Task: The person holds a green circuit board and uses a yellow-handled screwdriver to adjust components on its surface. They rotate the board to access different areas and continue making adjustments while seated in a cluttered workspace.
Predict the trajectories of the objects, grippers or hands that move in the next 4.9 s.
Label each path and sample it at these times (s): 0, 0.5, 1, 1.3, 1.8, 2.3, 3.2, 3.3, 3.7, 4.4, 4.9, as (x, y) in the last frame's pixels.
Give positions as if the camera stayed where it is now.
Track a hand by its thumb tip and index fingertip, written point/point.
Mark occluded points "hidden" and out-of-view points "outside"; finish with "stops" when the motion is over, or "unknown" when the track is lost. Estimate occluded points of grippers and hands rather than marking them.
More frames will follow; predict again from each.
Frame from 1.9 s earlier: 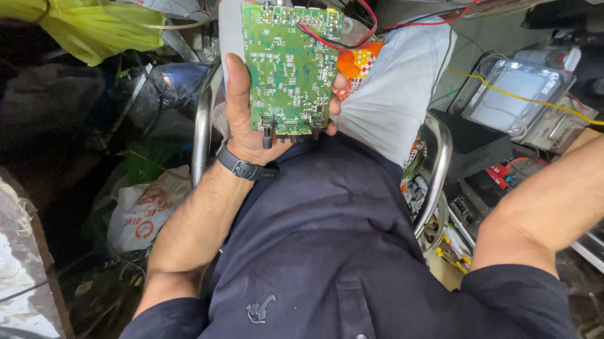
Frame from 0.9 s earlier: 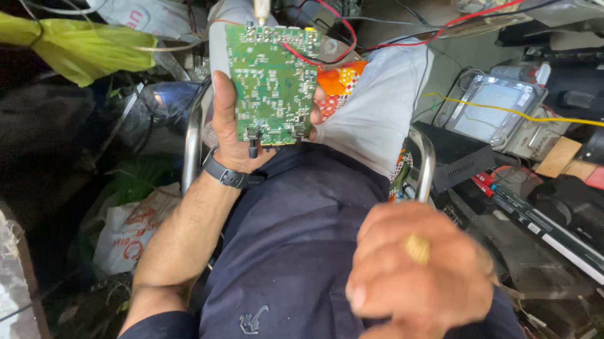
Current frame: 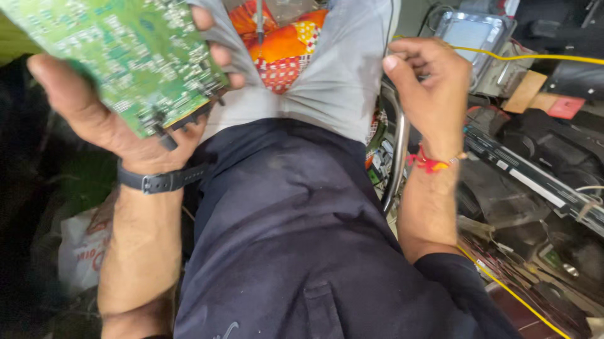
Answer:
green circuit board: (127, 58) (156, 76) (197, 90) (244, 129) (249, 133) (254, 134) (278, 80) (282, 92) (270, 103) (266, 114) (263, 114)
black power cable with barrel plug: (390, 47) (379, 77) (345, 97) (358, 118) (309, 65) (303, 66) (303, 14) (303, 8) (286, 25) (282, 40) (281, 40)
left hand: (38, 79)/(159, 24) (113, 100)/(176, 61) (168, 125)/(234, 63) (235, 176)/(261, 107) (235, 181)/(268, 116) (233, 173)/(279, 114) (303, 135)/(219, 28) (278, 122)/(227, 37) (235, 51)/(266, 56) (245, 70)/(263, 69) (243, 69)/(264, 71)
right hand: (391, 70)/(395, 57) (376, 84)/(383, 79) (336, 112)/(343, 98) (358, 130)/(367, 102) (319, 67)/(336, 36) (304, 67)/(315, 36) (337, 69)/(329, 42) (337, 73)/(330, 45) (322, 85)/(314, 52) outside/(468, 328) (508, 325)/(464, 312)

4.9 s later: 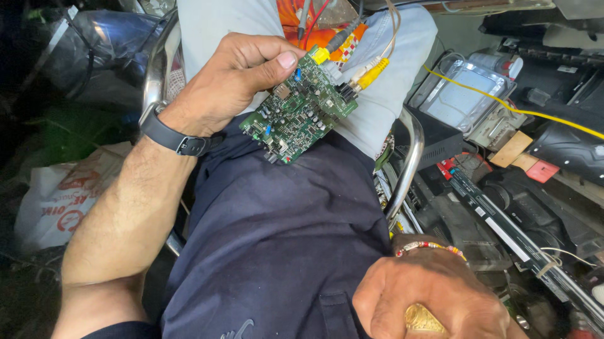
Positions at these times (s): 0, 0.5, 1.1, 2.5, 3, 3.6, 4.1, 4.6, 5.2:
green circuit board: (298, 108) (300, 112) (296, 115) (289, 110) (305, 80) (302, 76) stops
black power cable with barrel plug: (337, 40) (338, 46) (344, 43) hidden hidden (360, 18) stops
left hand: (294, 58)/(309, 66) (298, 64)/(311, 74) (303, 60)/(317, 74) (296, 51)/(296, 76) (258, 52)/(257, 37) (276, 111)/(268, 109) (274, 118)/(267, 106) (272, 123)/(271, 105) (274, 113)/(268, 109)
right hand: outside (378, 210)/(364, 139) (315, 150)/(319, 75) (287, 170)/(309, 69) (284, 135)/(336, 46) (276, 128)/(336, 35) stops

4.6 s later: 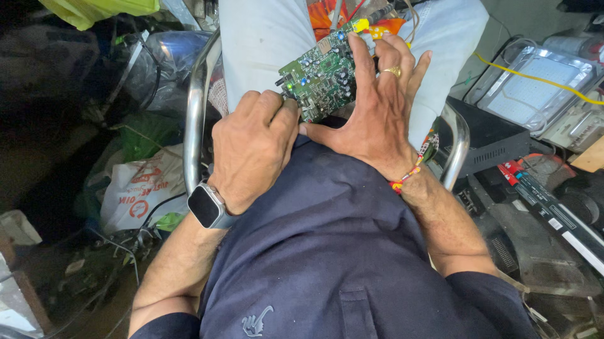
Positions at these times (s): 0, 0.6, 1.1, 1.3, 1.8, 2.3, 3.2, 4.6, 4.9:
green circuit board: (323, 77) (322, 77) (321, 72) (322, 71) (355, 77) (441, 62) (419, 44) (399, 48) (382, 49)
black power cable with barrel plug: (379, 16) (379, 14) (382, 12) (384, 13) (370, 22) (355, 32) (333, 41) (321, 47) (317, 43)
left hand: (295, 122)/(294, 104) (297, 112)/(292, 108) (297, 114)/(292, 103) (300, 113)/(294, 102) (295, 180)/(331, 165) unknown
right hand: (305, 127)/(357, 35) (302, 128)/(359, 35) (303, 125)/(360, 32) (304, 125)/(361, 33) (360, 134)/(371, 34) (530, 104)/(423, 12) (509, 110)/(404, 45) (472, 116)/(389, 71) (439, 112)/(372, 76)

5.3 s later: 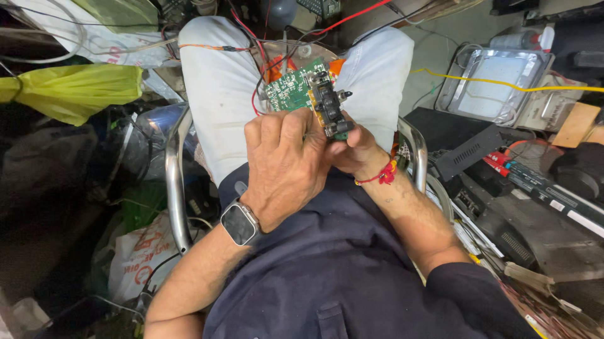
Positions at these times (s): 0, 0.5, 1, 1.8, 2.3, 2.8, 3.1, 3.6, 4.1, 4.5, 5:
green circuit board: (307, 97) (306, 96) (305, 94) (306, 102) (304, 103) (299, 105) (296, 106) (296, 108) (298, 108) (297, 109) (303, 101)
left hand: (337, 147)/(321, 116) (335, 148)/(320, 110) (331, 139)/(318, 108) (332, 155)/(315, 117) (333, 161)/(315, 113) (319, 160)/(309, 119) (307, 169)/(304, 125) (276, 162)/(299, 128) (278, 147)/(302, 125) (287, 156)/(305, 133) (307, 167)/(283, 110)
right hand: (357, 133)/(312, 119) (337, 136)/(302, 121) (338, 134)/(295, 111) (330, 146)/(296, 91) (323, 145)/(295, 84) (317, 150)/(291, 83) (309, 159)/(291, 79) (305, 160)/(300, 70) (305, 158)/(299, 72) (307, 159)/(297, 75) (312, 154)/(299, 77)

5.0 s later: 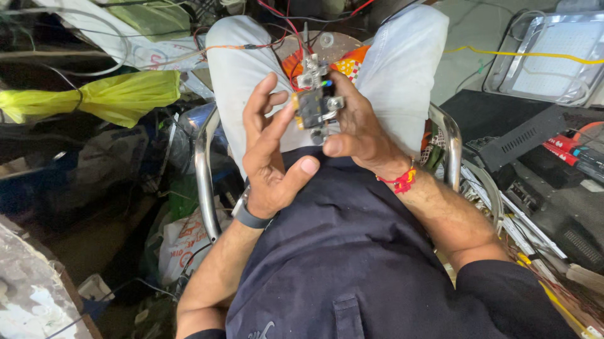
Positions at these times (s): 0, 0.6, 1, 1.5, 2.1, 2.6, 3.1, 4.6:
green circuit board: (315, 96) (303, 119) (301, 128) (301, 133) (294, 139) (292, 140) stops
left hand: (318, 163)/(293, 107) (310, 195)/(300, 155) (295, 191)/(302, 161) (295, 185)/(296, 166) (282, 180)/(278, 166) (283, 183)/(274, 164) (283, 179)/(274, 169) (277, 187)/(257, 147)
right hand: (323, 150)/(313, 71) (301, 168)/(313, 85) (304, 177)/(308, 97) (302, 184)/(304, 101) (300, 176)/(299, 111) (303, 173)/(299, 113) (302, 171)/(298, 113) (308, 172)/(300, 116)

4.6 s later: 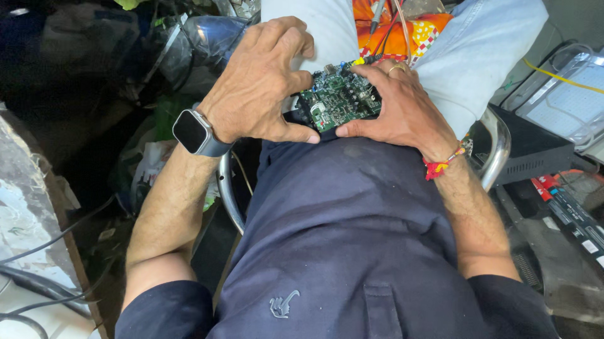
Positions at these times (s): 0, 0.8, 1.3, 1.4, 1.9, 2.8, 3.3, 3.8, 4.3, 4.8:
green circuit board: (338, 97) (351, 74) outside hidden hidden hidden hidden hidden hidden hidden
left hand: (312, 141)/(303, 88) (333, 149)/(313, 16) unknown
right hand: (342, 136)/(354, 68) (343, 120)/(378, 41) (520, 105)/outside unknown

